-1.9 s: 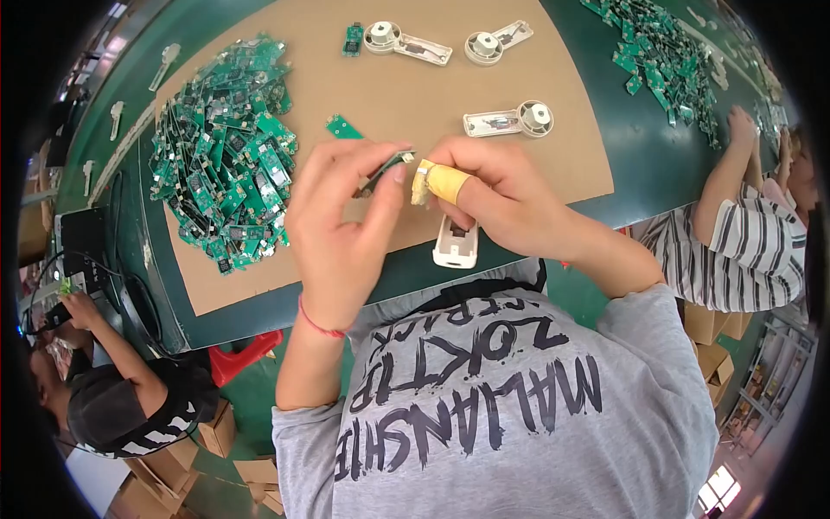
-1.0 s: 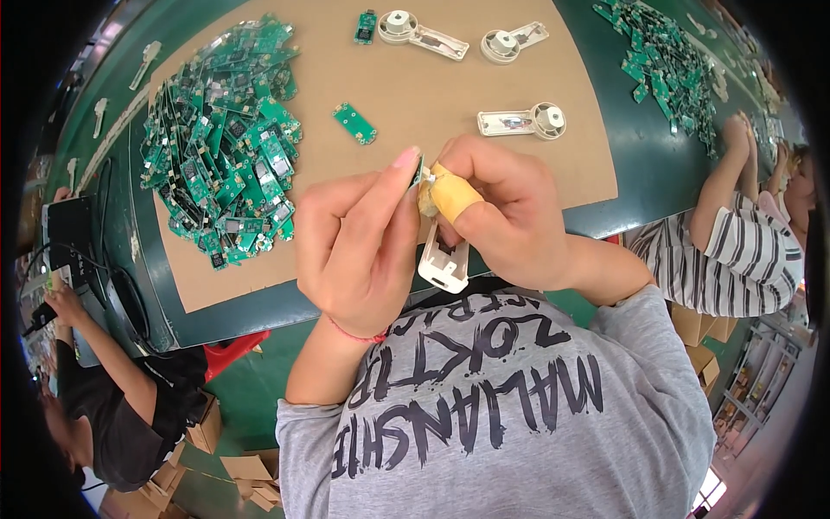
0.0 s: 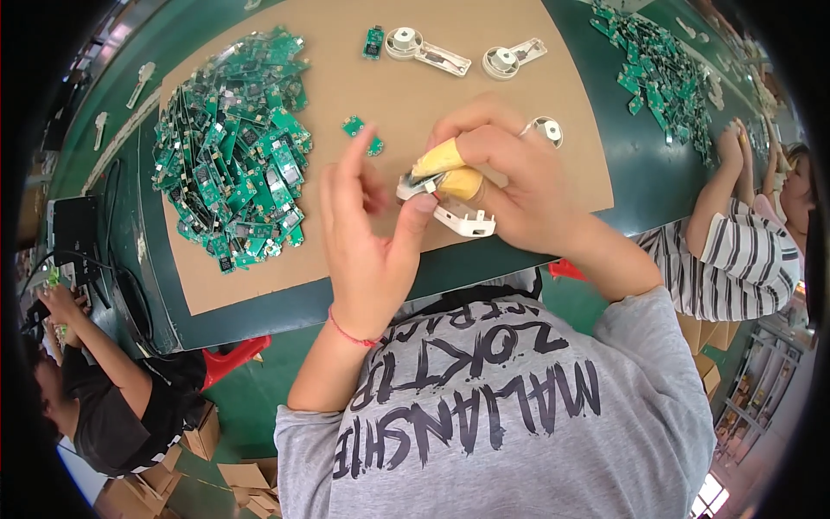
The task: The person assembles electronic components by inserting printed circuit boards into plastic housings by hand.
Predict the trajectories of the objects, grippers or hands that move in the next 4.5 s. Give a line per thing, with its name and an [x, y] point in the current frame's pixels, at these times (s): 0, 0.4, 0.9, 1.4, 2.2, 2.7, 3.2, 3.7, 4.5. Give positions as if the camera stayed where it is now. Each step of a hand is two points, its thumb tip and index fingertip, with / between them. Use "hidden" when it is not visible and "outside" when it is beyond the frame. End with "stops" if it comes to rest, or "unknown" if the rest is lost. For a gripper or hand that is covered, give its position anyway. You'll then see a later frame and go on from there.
white plastic fan housing: [447, 210] [434, 235] [414, 183] [411, 177] [410, 152] outside [197, 34] stops
green circuit board: [418, 178] [448, 205] [485, 241] [434, 204] [429, 197] [360, 13] outside hidden hidden
white plastic fan housing: hidden hidden hidden hidden hidden outside outside [390, 99] [440, 226]
green circuit board: [363, 135] [363, 135] [363, 135] [363, 135] [363, 135] [363, 135] [363, 135] [363, 135] [404, 178]
left hand: [417, 189]/[371, 134] [429, 195]/[460, 185] [410, 182]/[381, 116] [404, 171]/[365, 112] [387, 163]/[346, 114] [333, 144]/[268, 109] [367, 150]/[344, 107] [318, 173]/[313, 160] [400, 186]/[406, 168]
right hand: [440, 176]/[436, 166] [445, 220]/[439, 203] [466, 212]/[443, 198] [445, 186]/[434, 165] [429, 179]/[441, 144] outside/[367, 15] outside [444, 119]/[406, 93] [444, 224]/[438, 213]

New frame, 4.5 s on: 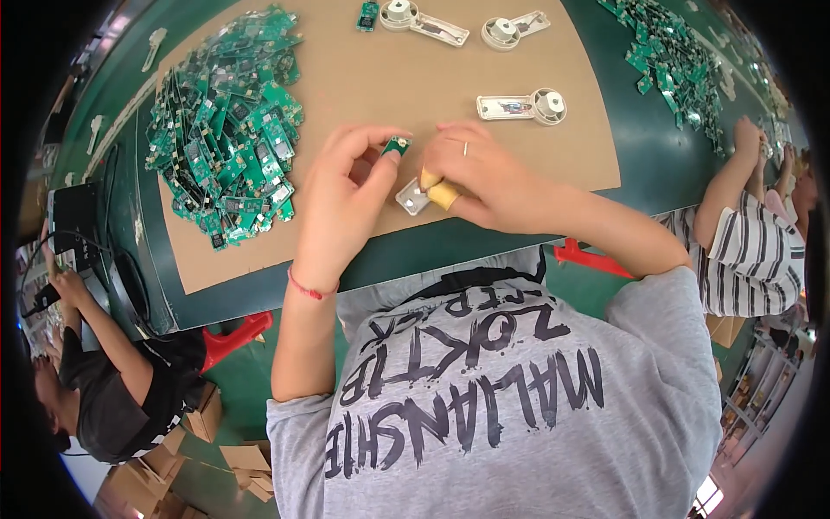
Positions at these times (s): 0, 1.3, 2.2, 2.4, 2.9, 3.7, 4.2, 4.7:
white plastic fan housing: [425, 192] [427, 197] [419, 170] [409, 151] [412, 148] [406, 133] outside outside
green circuit board: [394, 148] [395, 153] [451, 111] [477, 208] [437, 179] [420, 177] outside outside
left hand: [392, 158]/[399, 139] [387, 169]/[374, 119] [396, 149]/[400, 111] [402, 149]/[363, 89] [400, 143]/[362, 86] [387, 128]/[339, 76] [347, 106]/[322, 68] [377, 131]/[366, 90]
right hand: [439, 197]/[432, 185] [418, 160]/[407, 156] [468, 104]/[455, 84] [460, 190]/[439, 171] [440, 158]/[435, 136] [408, 153]/[416, 156] outside outside

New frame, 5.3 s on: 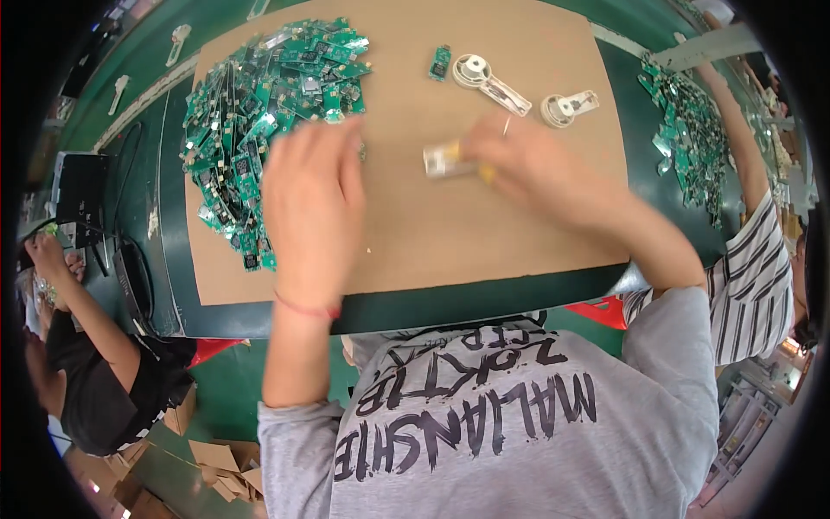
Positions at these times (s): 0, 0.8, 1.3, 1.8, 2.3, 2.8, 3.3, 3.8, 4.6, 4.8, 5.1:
white plastic fan housing: [456, 158] [500, 280] [505, 303] [513, 318] [518, 334] [486, 288] [472, 273] [484, 239] [487, 236] [491, 241] [486, 219]
green circuit board: hidden [456, 222] [468, 260] [480, 272] [488, 302] [459, 235] [476, 234] [509, 249] [481, 247] [484, 250] [484, 241]
left hand: [351, 145]/[354, 127] [444, 203]/[463, 208] [462, 229]/[469, 261] [467, 243]/[478, 274] [482, 274]/[477, 292] [425, 208]/[443, 182] [460, 214]/[495, 219] [463, 222]/[449, 149] [465, 214]/[439, 135] [465, 214]/[438, 137] [467, 206]/[442, 137]
right hand: [492, 169]/[468, 157] [496, 247]/[485, 240] [502, 267]/[501, 258] [507, 278]/[508, 273] [507, 294]/[509, 288] [500, 266]/[493, 257] [493, 250]/[506, 245] [513, 237]/[490, 208] [495, 232]/[491, 214] [491, 231]/[494, 208] [481, 220]/[500, 184]

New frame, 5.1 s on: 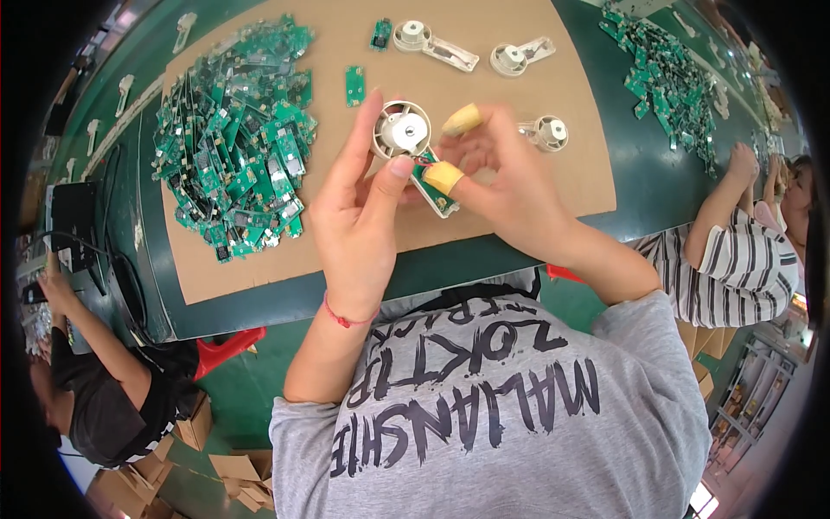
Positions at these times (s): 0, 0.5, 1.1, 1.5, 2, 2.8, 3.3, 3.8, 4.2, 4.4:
white plastic fan housing: [416, 158] outside hidden hidden hidden hidden hidden hidden hidden hidden
green circuit board: [436, 192] outside hidden hidden hidden hidden hidden hidden hidden hidden
white plastic fan housing: [434, 45] [434, 45] [428, 55] [411, 173] [415, 190] [487, 209] [475, 229] [459, 234] [440, 224] [438, 225]
green circuit board: [354, 86] [354, 86] [354, 86] [354, 86] [354, 86] [352, 155] [405, 168] [423, 163] stops
left hand: [406, 156]/[375, 98] [317, 112]/[271, 82] [357, 126]/[351, 94] [390, 198]/[384, 187] [398, 203]/[382, 195] [363, 151]/[352, 133] [415, 174]/[420, 145] [415, 177]/[421, 145] [407, 182]/[412, 148] [404, 180]/[412, 144]
right hand: [431, 173]/[446, 136] outside/[385, 4] [444, 54]/[404, 46] [426, 185]/[445, 146] [423, 200]/[429, 166] [462, 173]/[455, 172] [455, 183]/[442, 175] [443, 189]/[440, 174] [434, 199]/[432, 175] [431, 203]/[435, 174]

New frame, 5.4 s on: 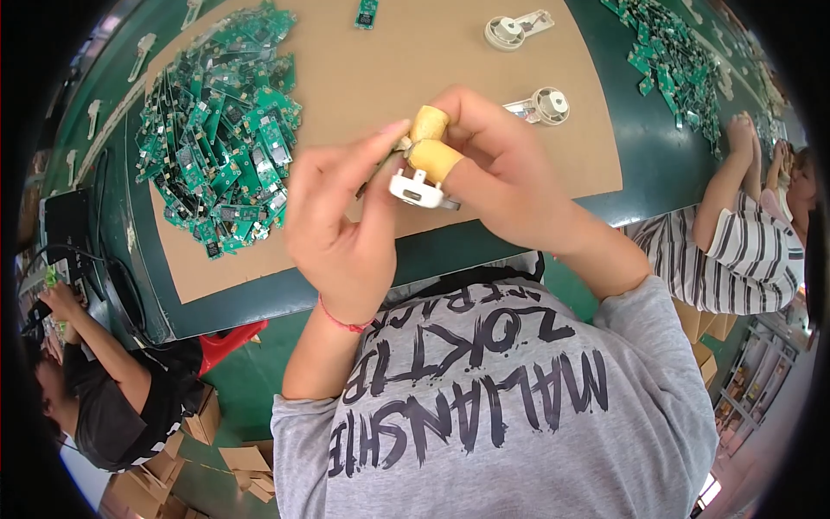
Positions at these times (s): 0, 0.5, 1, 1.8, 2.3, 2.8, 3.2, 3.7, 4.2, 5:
white plastic fan housing: [423, 191] [454, 182] [419, 169] [423, 147] [420, 140] [354, 4] hidden outside stops
green circuit board: [384, 166] [406, 142] [494, 153] [444, 182] [440, 174] [377, 37] outside outside hidden hidden
white plastic fan housing: hidden hidden hidden hidden hidden hidden outside outside outside [459, 209]
green circuit board: [367, 13] [367, 13] [367, 13] [367, 13] [367, 13] [367, 13] [367, 13] [367, 13] [367, 13] [401, 37]
left hand: [393, 163]/[373, 114] [420, 166]/[392, 135] [391, 148]/[402, 112] [414, 148]/[372, 86] [405, 143]/[369, 87] [341, 91]/[259, 65] [365, 132]/[330, 82] [383, 128]/[370, 86] [278, 85]/[276, 66] [386, 42]/[393, 34]
right hand: [420, 166]/[415, 143] [436, 160]/[439, 139] [491, 150]/[474, 133] [453, 161]/[447, 136] [447, 161]/[454, 128] [368, 22]/[378, 51] outside outside outside [458, 191]/[452, 186]

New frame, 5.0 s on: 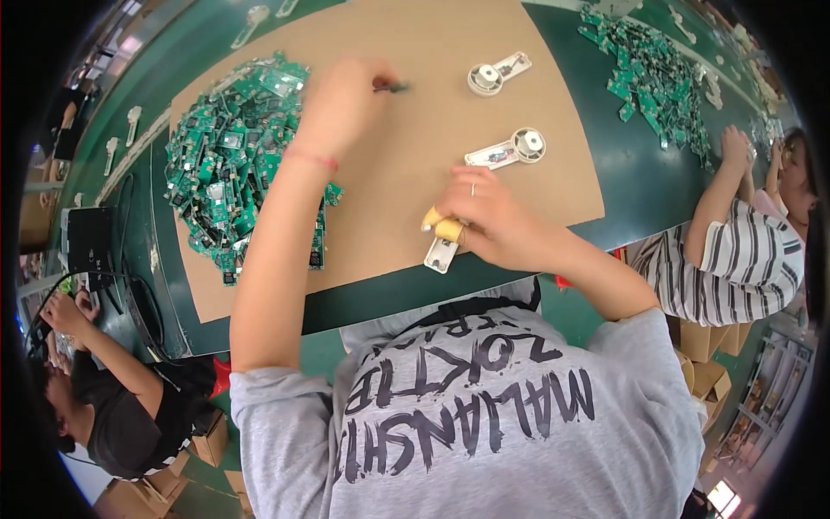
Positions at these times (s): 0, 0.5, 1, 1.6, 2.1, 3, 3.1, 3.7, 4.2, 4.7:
white plastic fan housing: [446, 244] [475, 249] [459, 249] [459, 254] [440, 228] [422, 201] [421, 204] [408, 190] [410, 189] [412, 163]
green circuit board: [392, 87] [393, 179] [413, 186] [416, 199] [410, 196] [461, 241] [442, 217] [426, 222] [425, 217] hidden
left hand: [380, 92]/[387, 84] [391, 195]/[394, 175] [410, 197]/[421, 166] [387, 213]/[413, 170] [411, 202]/[400, 157] [413, 195]/[394, 144] [417, 202]/[391, 139] [402, 187]/[367, 131] [399, 184]/[371, 133] [394, 181]/[355, 128]
right hand: [445, 227]/[439, 223] [457, 212]/[446, 216] [439, 200]/[435, 210] [433, 208]/[430, 221] [435, 194]/[426, 176] [463, 222]/[442, 213] [452, 194]/[433, 174] [443, 201]/[430, 181] [431, 203]/[430, 166] [415, 199]/[423, 184]

